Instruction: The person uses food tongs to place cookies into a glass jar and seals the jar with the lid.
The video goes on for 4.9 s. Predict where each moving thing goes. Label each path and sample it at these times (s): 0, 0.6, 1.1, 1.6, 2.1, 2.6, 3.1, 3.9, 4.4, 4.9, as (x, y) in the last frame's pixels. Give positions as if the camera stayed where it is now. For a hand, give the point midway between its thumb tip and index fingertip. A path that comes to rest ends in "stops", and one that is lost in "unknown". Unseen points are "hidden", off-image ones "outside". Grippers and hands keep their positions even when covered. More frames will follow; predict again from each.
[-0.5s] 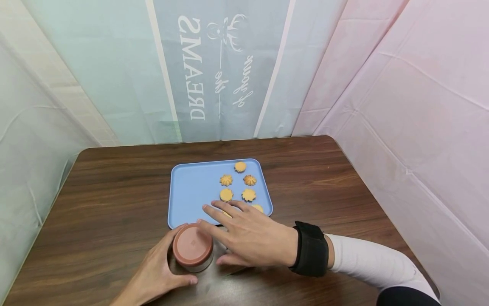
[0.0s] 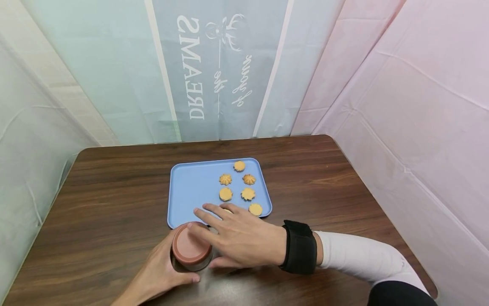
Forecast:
right hand: (202, 249) (192, 255) (187, 257) (183, 258) (180, 259) (183, 262) (184, 263) (176, 265) (176, 260) (178, 261)

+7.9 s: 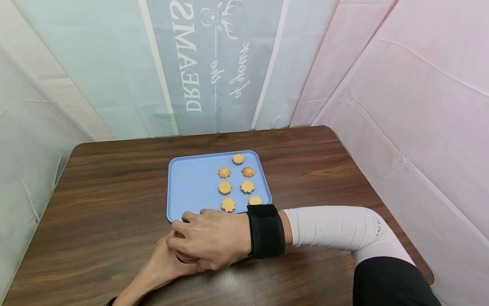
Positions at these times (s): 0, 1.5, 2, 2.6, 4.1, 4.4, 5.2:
round reddish-brown jar lid: (192, 241) (217, 229) (224, 236) (228, 256) (232, 284) (232, 287) (233, 290)
right hand: (189, 261) (218, 240) (224, 250) (225, 270) (224, 305) outside outside

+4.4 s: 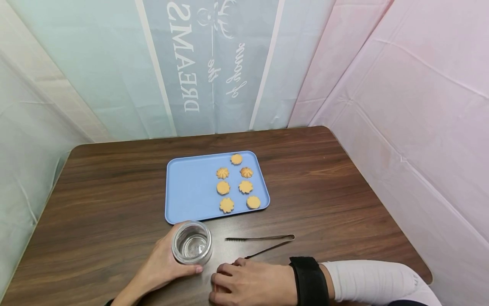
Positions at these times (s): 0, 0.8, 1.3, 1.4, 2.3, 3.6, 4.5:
left hand: (202, 249) (202, 248) (202, 248) (202, 248) (200, 247) (176, 225) (167, 219)
right hand: outside outside outside outside (218, 304) (256, 243) (264, 246)

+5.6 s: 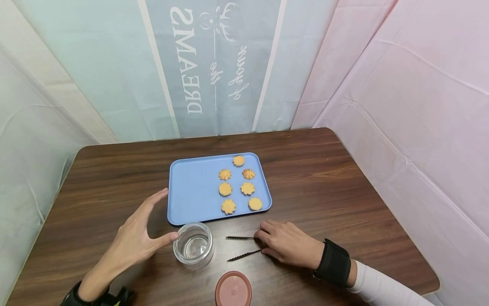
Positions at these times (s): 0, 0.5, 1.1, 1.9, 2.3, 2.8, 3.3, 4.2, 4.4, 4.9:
metal food tongs: (261, 244) (262, 241) (262, 219) (251, 205) (242, 204) (231, 204) (225, 204) (219, 207) stops
left hand: (176, 214) (178, 213) (177, 211) (188, 204) (196, 200) (207, 201) (214, 206) (213, 214) stops
right hand: (262, 249) (265, 244) (268, 223) (258, 209) (248, 206) (239, 206) (234, 207) (229, 209) stops

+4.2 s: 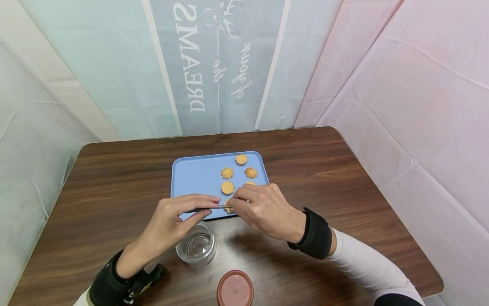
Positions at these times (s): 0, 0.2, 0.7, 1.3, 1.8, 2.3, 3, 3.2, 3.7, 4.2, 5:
metal food tongs: (222, 207) (221, 208) (220, 210) (219, 209) (219, 209) (218, 210) (218, 212) (218, 212) (232, 203) (240, 193) (252, 194)
left hand: (216, 213) (214, 214) (214, 215) (210, 214) (209, 215) (209, 215) (213, 218) (212, 215) (192, 209) (188, 220) (191, 232)
right hand: (232, 208) (231, 210) (232, 210) (229, 209) (227, 211) (238, 217) (243, 218) (244, 217) (253, 212) (256, 202) (264, 202)

